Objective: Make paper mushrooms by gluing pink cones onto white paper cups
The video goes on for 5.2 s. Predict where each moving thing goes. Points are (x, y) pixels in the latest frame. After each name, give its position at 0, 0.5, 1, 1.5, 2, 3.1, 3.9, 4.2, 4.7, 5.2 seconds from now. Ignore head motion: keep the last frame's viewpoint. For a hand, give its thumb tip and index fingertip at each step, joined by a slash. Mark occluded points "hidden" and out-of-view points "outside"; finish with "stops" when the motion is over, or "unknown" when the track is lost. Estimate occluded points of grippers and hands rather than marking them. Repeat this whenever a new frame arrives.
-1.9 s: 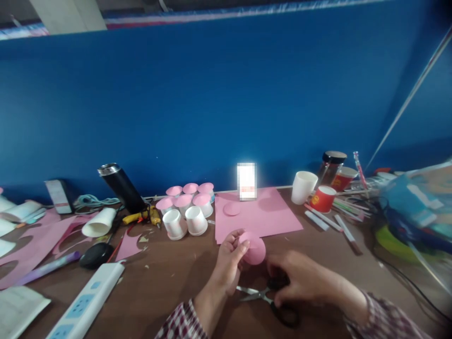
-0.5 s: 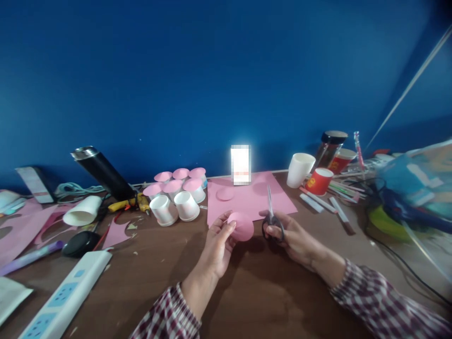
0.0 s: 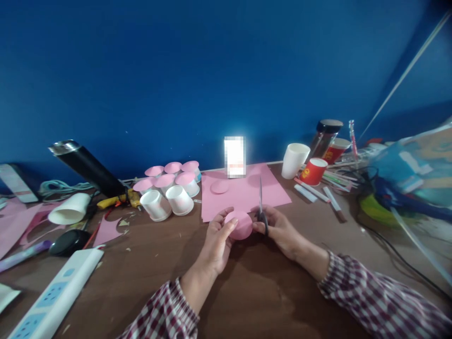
pink paper circle: (239, 225) (239, 227) (238, 228) (237, 228) (237, 229) (237, 230) (229, 222) stops
black-handled scissors: (262, 210) (260, 211) (258, 213) (256, 215) (255, 215) (257, 215) (252, 228) stops
left hand: (237, 219)/(231, 208) (241, 222)/(233, 209) (241, 221)/(233, 209) (239, 220)/(231, 209) (239, 221)/(233, 211) (239, 221)/(232, 212) (229, 214)/(222, 206) stops
right hand: (253, 225)/(253, 211) (253, 228)/(252, 212) (249, 231)/(249, 214) (250, 225)/(248, 214) (250, 223)/(246, 217) (250, 223)/(246, 216) (250, 239)/(243, 229) (248, 244)/(239, 230) stops

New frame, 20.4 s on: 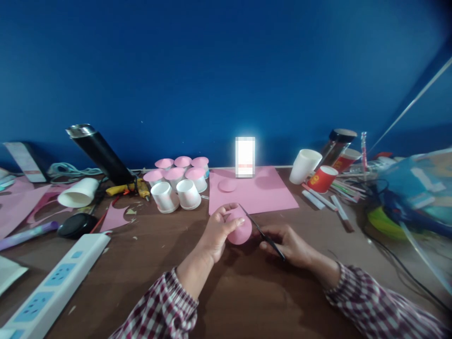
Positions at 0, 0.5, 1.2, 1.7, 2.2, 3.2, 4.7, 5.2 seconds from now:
black-handled scissors: (263, 234) (264, 235) (264, 235) (263, 235) (264, 235) (263, 236) (267, 229) (278, 221)
left hand: (245, 218)/(237, 205) (245, 218)/(237, 205) (246, 219)/(238, 206) (245, 219)/(237, 206) (246, 219)/(237, 206) (245, 219)/(238, 205) (246, 216)/(238, 206) (253, 225)/(247, 212)
right hand: (260, 248)/(250, 239) (261, 246)/(250, 238) (261, 247)/(251, 239) (261, 248)/(251, 241) (261, 247)/(251, 240) (261, 246)/(250, 239) (264, 238)/(255, 233) (271, 227)/(269, 221)

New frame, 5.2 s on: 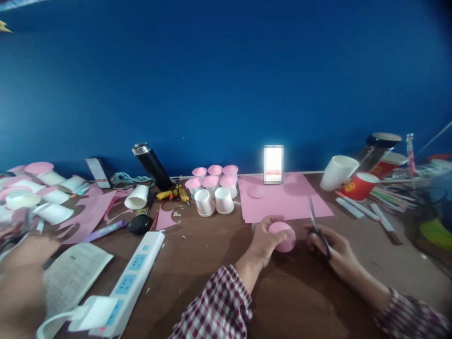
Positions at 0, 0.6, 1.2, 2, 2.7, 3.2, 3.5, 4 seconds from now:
pink paper circle: (282, 236) (286, 234) (290, 242) (287, 241) (290, 242) (287, 236) (283, 231) (279, 225)
black-handled scissors: (316, 229) (320, 228) (321, 230) (310, 233) (314, 231) (316, 228) (311, 229) (309, 241)
left hand: (292, 232)/(281, 218) (286, 223)/(279, 217) (292, 231)/(284, 224) (292, 232)/(282, 226) (294, 233)/(283, 228) (285, 223)/(282, 225) (287, 226)/(274, 215) (284, 223)/(269, 211)
right hand: (309, 234)/(305, 228) (314, 233)/(306, 227) (314, 232)/(307, 228) (304, 242)/(299, 231) (312, 234)/(302, 233) (314, 231)/(302, 230) (310, 237)/(298, 233) (309, 250)/(295, 243)

